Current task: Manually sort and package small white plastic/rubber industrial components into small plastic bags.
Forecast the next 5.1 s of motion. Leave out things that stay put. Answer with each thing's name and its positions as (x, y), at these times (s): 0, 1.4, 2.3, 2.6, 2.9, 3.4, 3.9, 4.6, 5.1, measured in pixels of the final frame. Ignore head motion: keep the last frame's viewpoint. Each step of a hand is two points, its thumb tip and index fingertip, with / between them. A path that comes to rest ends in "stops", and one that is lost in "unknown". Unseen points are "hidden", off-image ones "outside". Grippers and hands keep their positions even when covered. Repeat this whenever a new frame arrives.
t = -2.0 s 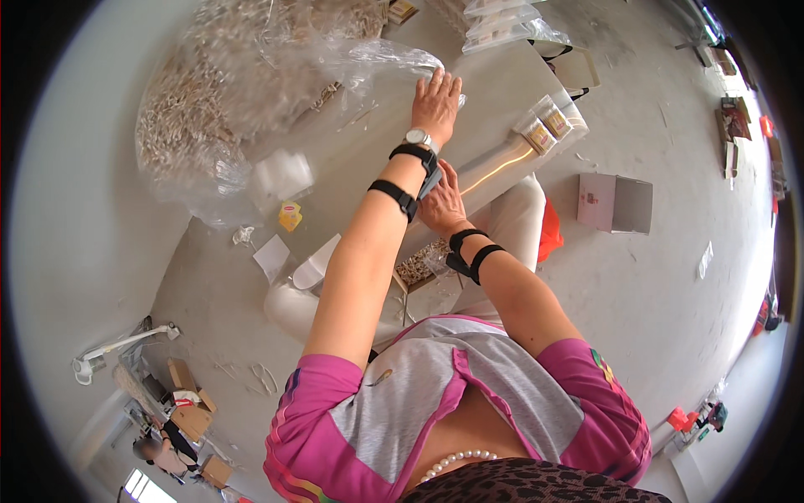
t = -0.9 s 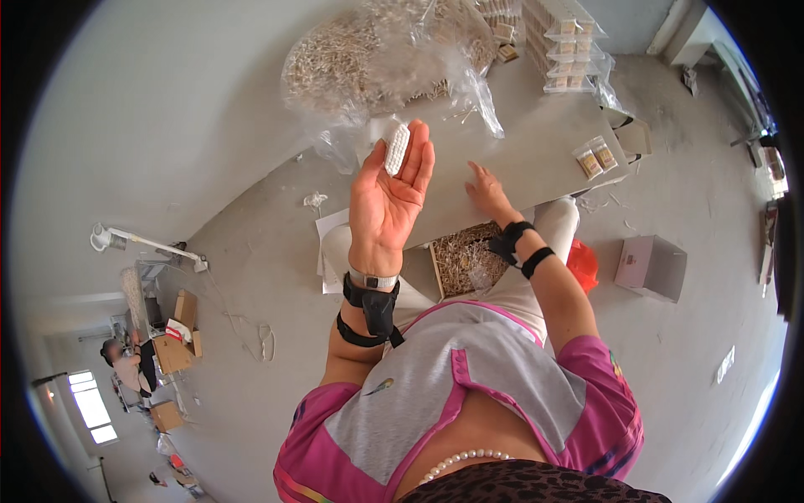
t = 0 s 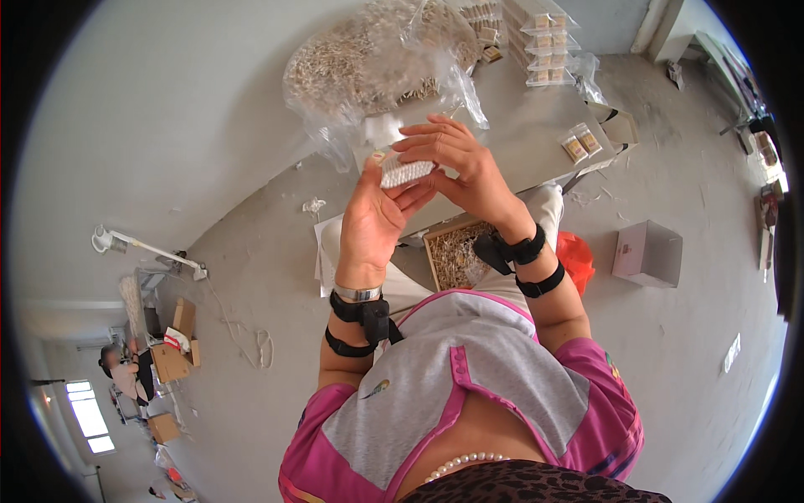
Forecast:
small clear bag of cotton swabs: (406, 166) (405, 182) (407, 184) (405, 182) (405, 180) (404, 180) (408, 186) (412, 171) (406, 181)
left hand: (372, 163)/(404, 150) (400, 195)/(394, 172) (403, 193)/(396, 174) (400, 194)/(395, 173) (400, 192)/(393, 171) (402, 193)/(393, 172) (406, 196)/(397, 176) (399, 195)/(392, 168) (404, 195)/(398, 170)
right hand: (420, 178)/(401, 154) (411, 188)/(401, 164) (415, 187)/(399, 164) (411, 187)/(401, 164) (410, 187)/(400, 161) (410, 187)/(401, 162) (415, 189)/(404, 166) (429, 179)/(417, 164) (420, 186)/(412, 170)

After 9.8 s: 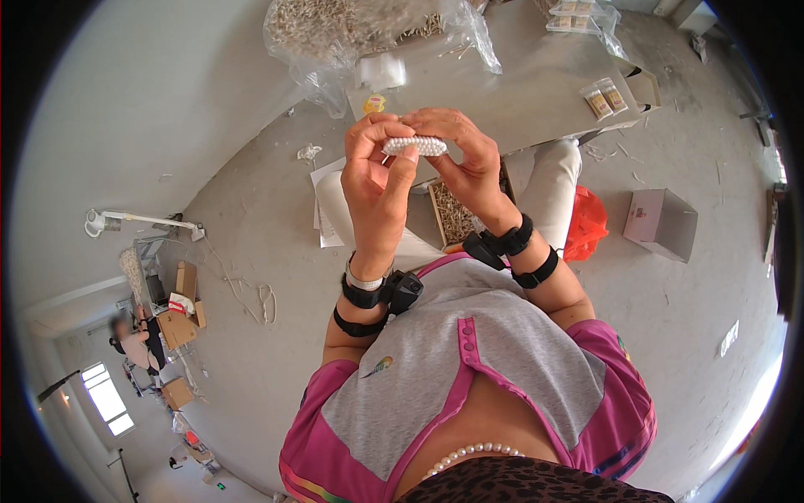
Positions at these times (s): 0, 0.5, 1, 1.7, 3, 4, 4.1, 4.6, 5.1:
small clear bag of cotton swabs: (415, 145) (415, 145) (414, 147) (414, 151) (417, 148) (414, 159) (414, 159) (412, 162) (411, 165)
left hand: (411, 151)/(402, 131) (409, 148)/(403, 131) (408, 156)/(404, 134) (403, 160)/(402, 136) (408, 158)/(408, 132) (411, 170)/(415, 142) (412, 169)/(414, 145) (410, 173)/(412, 153) (408, 176)/(413, 156)

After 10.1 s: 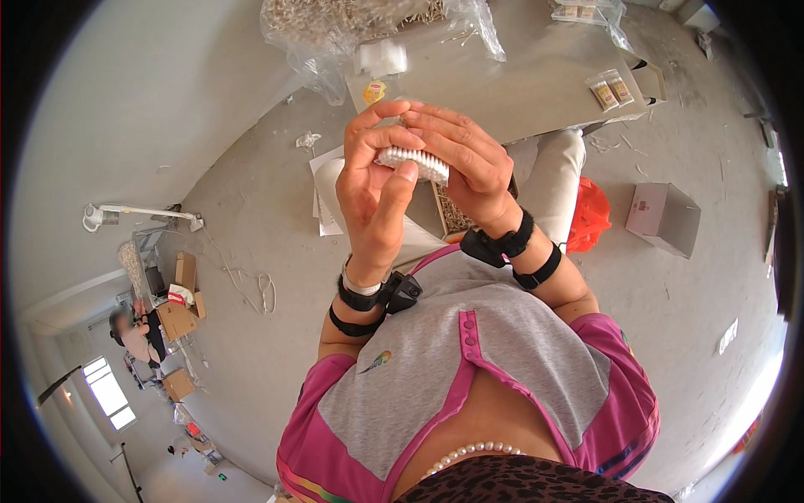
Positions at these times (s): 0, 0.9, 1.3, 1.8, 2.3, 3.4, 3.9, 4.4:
small clear bag of cotton swabs: (415, 158) (414, 160) (419, 163) (421, 171) (424, 160) (422, 170) (429, 157) (433, 156)
left hand: (408, 168)/(415, 144) (408, 173)/(415, 144) (414, 169)/(419, 147) (412, 178)/(420, 160) (416, 169)/(424, 143) (420, 174)/(424, 160) (418, 171)/(427, 134) (424, 164)/(432, 137)
right hand: (427, 146)/(410, 129) (436, 148)/(412, 134) (437, 148)/(415, 135) (429, 153)/(414, 141) (425, 150)/(417, 133) (419, 160)/(415, 141) (428, 153)/(416, 133) (431, 152)/(421, 132)

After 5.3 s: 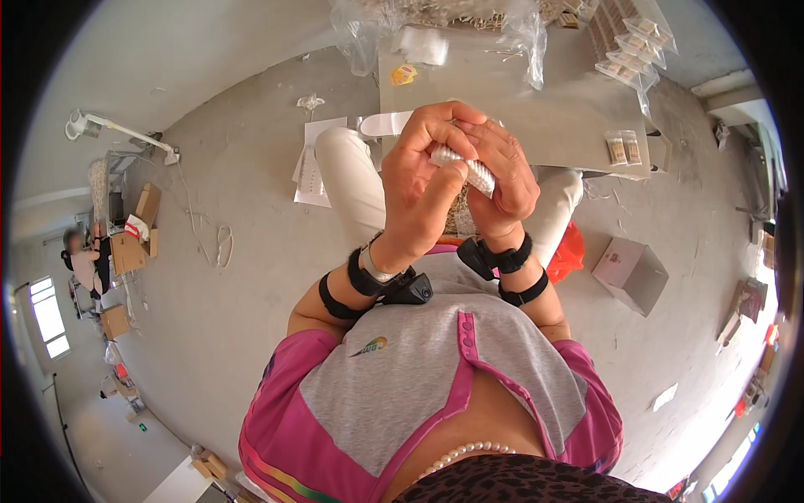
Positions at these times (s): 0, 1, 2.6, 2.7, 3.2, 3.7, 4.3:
small clear bag of cotton swabs: (465, 167) (482, 147) (464, 129) (465, 130) (469, 123) (465, 130) (465, 132)
left hand: (459, 169)/(467, 149) (470, 167)/(471, 109) (461, 135)/(461, 125) (461, 135)/(461, 125) (465, 127)/(464, 124) (463, 132)/(462, 126) (466, 130)/(467, 130)
right hand: (449, 157)/(468, 138) (475, 145)/(482, 123) (472, 135)/(471, 125) (472, 135)/(470, 125) (477, 127)/(476, 123) (473, 132)/(473, 125) (476, 132)/(472, 131)

